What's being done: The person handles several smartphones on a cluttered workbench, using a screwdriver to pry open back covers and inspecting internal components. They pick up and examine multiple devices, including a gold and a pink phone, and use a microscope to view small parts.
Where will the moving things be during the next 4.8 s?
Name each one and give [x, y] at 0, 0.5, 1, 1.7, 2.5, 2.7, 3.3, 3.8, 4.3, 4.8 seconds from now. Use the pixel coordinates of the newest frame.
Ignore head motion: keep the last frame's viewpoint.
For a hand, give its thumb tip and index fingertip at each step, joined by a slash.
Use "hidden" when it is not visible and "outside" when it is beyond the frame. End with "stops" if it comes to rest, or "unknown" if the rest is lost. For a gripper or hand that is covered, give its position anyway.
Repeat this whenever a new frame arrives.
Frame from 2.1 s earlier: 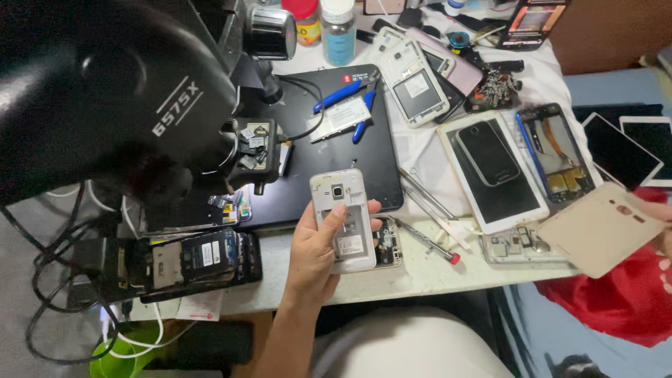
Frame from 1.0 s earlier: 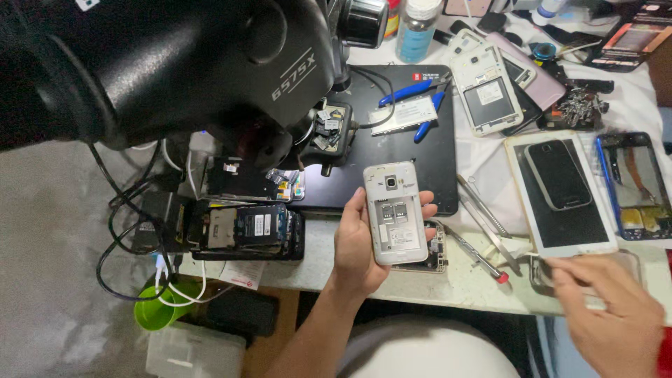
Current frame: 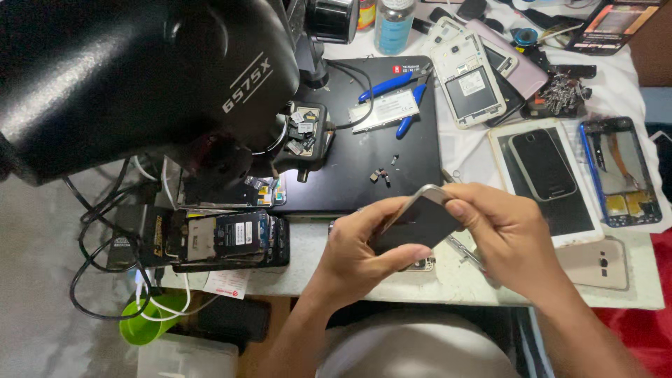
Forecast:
gold smartphone with open back: [417, 224] [371, 220] [376, 228] [398, 233] [399, 232] [399, 232] [400, 233] [401, 236] [403, 232] [402, 238]
metal craft knife pry tool: [452, 180] [464, 198] [464, 202] [539, 216] [520, 236] [520, 236] [501, 268] [522, 238] [529, 251] [501, 284]
left hand: [421, 253]/[416, 209] [373, 219]/[367, 194] [342, 208]/[356, 223] [424, 261]/[381, 189] [424, 258]/[380, 192] [424, 258]/[380, 192] [424, 260]/[383, 192] [423, 264]/[384, 197] [426, 258]/[385, 190] [424, 264]/[387, 198]
right hand: [455, 204]/[442, 194] [477, 211]/[475, 200] [466, 211]/[470, 199] [507, 211]/[513, 204] [468, 228]/[470, 218] [467, 228]/[469, 217] [459, 238]/[464, 225] [468, 228]/[467, 220] [473, 233]/[477, 222] [457, 244]/[465, 232]

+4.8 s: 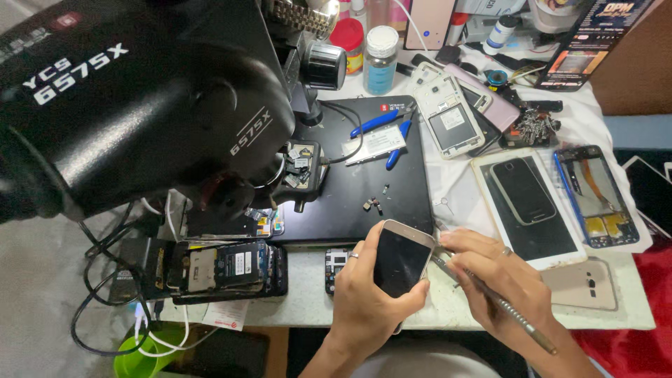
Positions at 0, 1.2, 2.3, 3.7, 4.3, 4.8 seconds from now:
gold smartphone with open back: [401, 260] [404, 260] [381, 252] [420, 271] [425, 273] [416, 276]
metal craft knife pry tool: [496, 299] [522, 255] [556, 253] [449, 209] stops
left hand: [423, 284]/[385, 222] [425, 285]/[386, 220] [402, 273]/[358, 215] [431, 273]/[401, 232] [396, 257]/[390, 275] [397, 259]/[387, 271]
right hand: [453, 263]/[459, 251] [472, 249]/[471, 243] [507, 239]/[515, 228] [448, 241]/[437, 260] [460, 230]/[440, 251] [441, 254]/[435, 244]

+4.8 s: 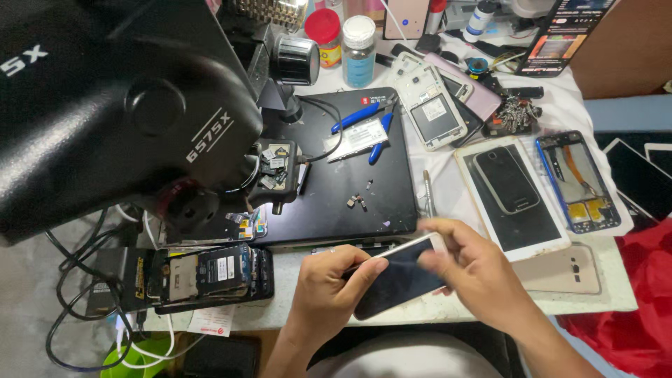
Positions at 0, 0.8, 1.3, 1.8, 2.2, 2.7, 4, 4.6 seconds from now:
gold smartphone with open back: [401, 277] [454, 103] [430, 117] [468, 129] [427, 173] [488, 141] [422, 120] hidden
dark-screen smartphone with exposed white back: [432, 107] [432, 107] [432, 107] [433, 141] [408, 154] [428, 156] [406, 193] [422, 122]
left hand: [381, 261]/[372, 273] [355, 254]/[347, 240] [362, 252]/[356, 239] [392, 221]/[392, 201] [376, 161]/[411, 154] [416, 185]/[412, 157] [392, 224]/[402, 196] [356, 248]/[350, 218]
right hand: [426, 252]/[420, 243] [462, 127]/[485, 115] [437, 137]/[452, 129] [471, 158]/[490, 150] [442, 194]/[456, 183] [489, 164]/[500, 157] [426, 198]/[418, 184] [426, 127]/[443, 123]

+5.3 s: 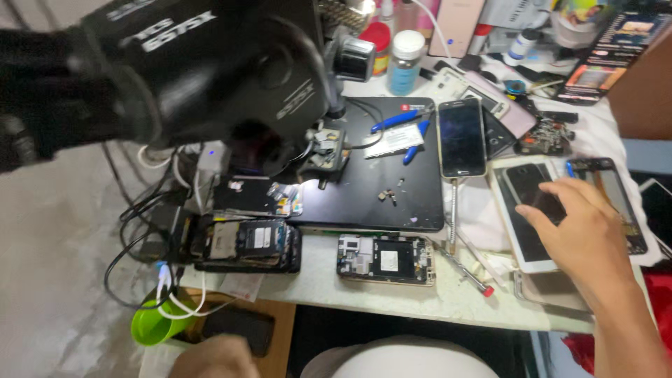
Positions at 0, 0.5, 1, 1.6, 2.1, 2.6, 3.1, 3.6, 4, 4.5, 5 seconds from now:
pink Samsung smartphone: [514, 108] [514, 108] [514, 108] [514, 108] [514, 108] [514, 108] [497, 101] [522, 81] [513, 95] [446, 165] [430, 165]
left hand: [256, 326]/[242, 368] [231, 351]/outside [234, 368]/outside [243, 353]/[220, 365] [106, 352]/outside [374, 253]/[371, 230] [360, 253]/[354, 229] [358, 247]/[352, 226] [376, 242]/[375, 219] [423, 179]/[427, 144] [407, 179]/[409, 146]
right hand: [523, 209]/[545, 186] [513, 217]/[535, 193] [514, 220]/[536, 195] outside [475, 345]/[481, 342] [535, 129]/[539, 120] [507, 115]/[513, 104] [547, 92]/[553, 88] [548, 120]/[548, 118] [466, 203]/[465, 196] [446, 203]/[445, 196]

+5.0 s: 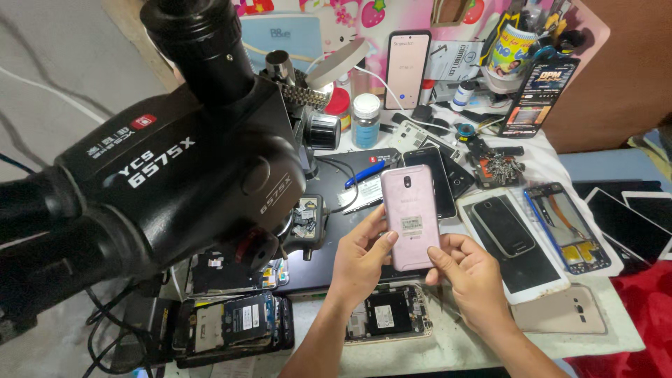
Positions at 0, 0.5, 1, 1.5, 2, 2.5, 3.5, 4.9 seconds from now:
pink Samsung smartphone: [412, 217] [411, 217] [410, 218] [415, 222] [415, 220] [416, 222] [413, 223] [403, 254]
left hand: [393, 234]/[389, 202] [392, 234]/[388, 203] [392, 233]/[389, 203] [395, 238]/[392, 206] [395, 237]/[392, 205] [396, 237]/[393, 206] [395, 236]/[393, 209] [392, 240]/[405, 212]
right hand: [433, 251]/[430, 243] [433, 252]/[429, 245] [432, 250]/[430, 244] [429, 219]/[425, 215] [424, 218]/[422, 212] [426, 218]/[422, 212] [424, 246]/[419, 234] [432, 292]/[441, 253]

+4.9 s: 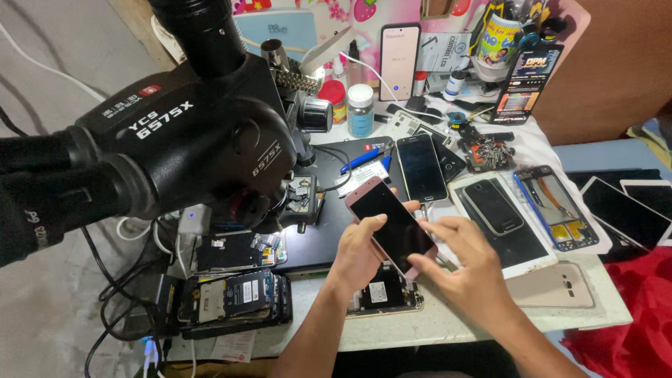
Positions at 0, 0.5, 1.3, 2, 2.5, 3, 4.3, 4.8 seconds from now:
pink Samsung smartphone: [391, 227] [400, 222] [406, 232] [409, 216] [404, 218] [406, 220] [390, 213] [390, 217]
left hand: [381, 215]/[394, 191] [377, 210]/[375, 189] [418, 260]/[400, 204] [399, 237]/[357, 185] [386, 236]/[362, 186] [383, 234]/[363, 187] [368, 222]/[353, 176] [369, 223]/[358, 178]
right hand: [417, 260]/[425, 223] [437, 231]/[431, 215] [452, 218]/[434, 212] [455, 235]/[455, 216] [452, 240]/[445, 220] [454, 238]/[442, 224] [416, 233]/[411, 231] [406, 231]/[411, 190]

